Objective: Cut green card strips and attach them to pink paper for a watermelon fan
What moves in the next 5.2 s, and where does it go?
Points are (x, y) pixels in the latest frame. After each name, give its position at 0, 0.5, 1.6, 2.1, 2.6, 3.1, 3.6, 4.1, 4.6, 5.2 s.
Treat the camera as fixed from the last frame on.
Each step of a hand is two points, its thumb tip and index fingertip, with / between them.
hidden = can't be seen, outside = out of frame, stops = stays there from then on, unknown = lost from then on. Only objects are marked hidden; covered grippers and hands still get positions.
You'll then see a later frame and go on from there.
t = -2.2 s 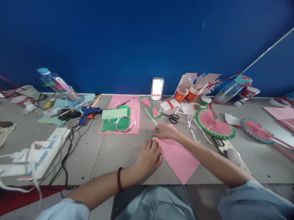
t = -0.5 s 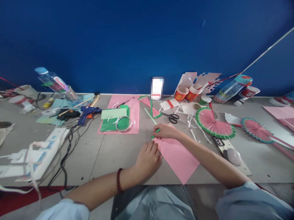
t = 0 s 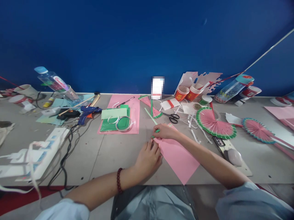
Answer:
green card strip: (158, 131) (157, 131) (157, 131) (158, 130) (159, 130) (161, 125) (159, 127) (158, 130) stops
right hand: (155, 136)/(156, 137) (155, 136)/(156, 137) (155, 135)/(156, 137) (154, 136)/(156, 136) (153, 135)/(156, 136) (155, 130)/(155, 131) (152, 133)/(154, 133) (154, 136)/(155, 136) stops

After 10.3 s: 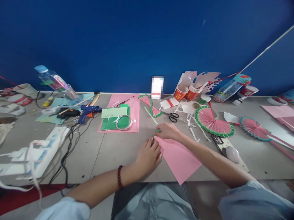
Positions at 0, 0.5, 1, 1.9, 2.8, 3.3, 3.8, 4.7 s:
right hand: (154, 134)/(160, 135) (155, 133)/(159, 135) (157, 133)/(159, 135) (159, 132)/(162, 134) stops

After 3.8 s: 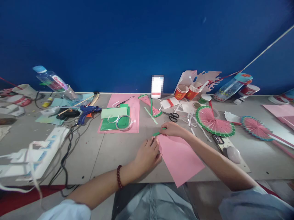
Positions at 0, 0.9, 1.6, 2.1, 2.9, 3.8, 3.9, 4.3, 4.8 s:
right hand: (160, 131)/(164, 135) (160, 131)/(165, 134) (160, 131)/(164, 135) (160, 131)/(165, 135) (160, 129)/(164, 134) (159, 129)/(162, 134) (160, 130)/(161, 135) (160, 128)/(161, 132) (163, 126)/(162, 130)

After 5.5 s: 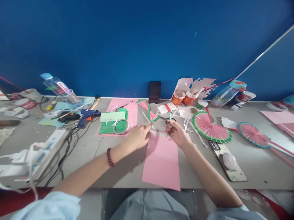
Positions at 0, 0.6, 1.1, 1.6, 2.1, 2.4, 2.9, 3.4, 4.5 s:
pink paper sheet: (162, 159) (162, 159) (165, 157) (169, 163) (169, 163) (169, 163) (169, 163) (169, 163) (172, 164)
green card strip: (170, 120) (171, 122) (173, 122) (167, 129) (159, 129) (159, 132) (159, 136) (161, 136) (155, 140)
left hand: (149, 132)/(153, 123) (144, 91)/(148, 83) (156, 154)/(161, 148) (156, 135)/(155, 137) (149, 131)/(148, 138) (148, 132)/(148, 138) (151, 135)/(151, 141) (154, 155)/(153, 154) (155, 156)/(155, 148)
right hand: (171, 122)/(168, 121) (171, 123)/(168, 122) (169, 122)/(170, 123) (163, 126)/(165, 128) (167, 123)/(167, 122) (168, 132)/(165, 129) (156, 137)/(153, 134) (160, 137)/(158, 138) (153, 137)/(156, 140)

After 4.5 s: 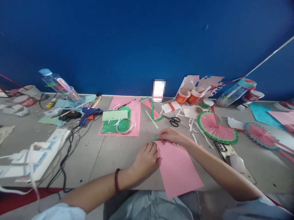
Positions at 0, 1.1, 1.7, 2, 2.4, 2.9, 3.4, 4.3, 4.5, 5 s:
right hand: (157, 137)/(160, 140) (158, 137)/(160, 140) (157, 137)/(160, 140) (157, 137)/(160, 140) (158, 137)/(160, 140) (158, 137)/(161, 141) (159, 137)/(161, 140) (160, 137)/(163, 139) (161, 136)/(165, 138) (162, 136)/(166, 137)

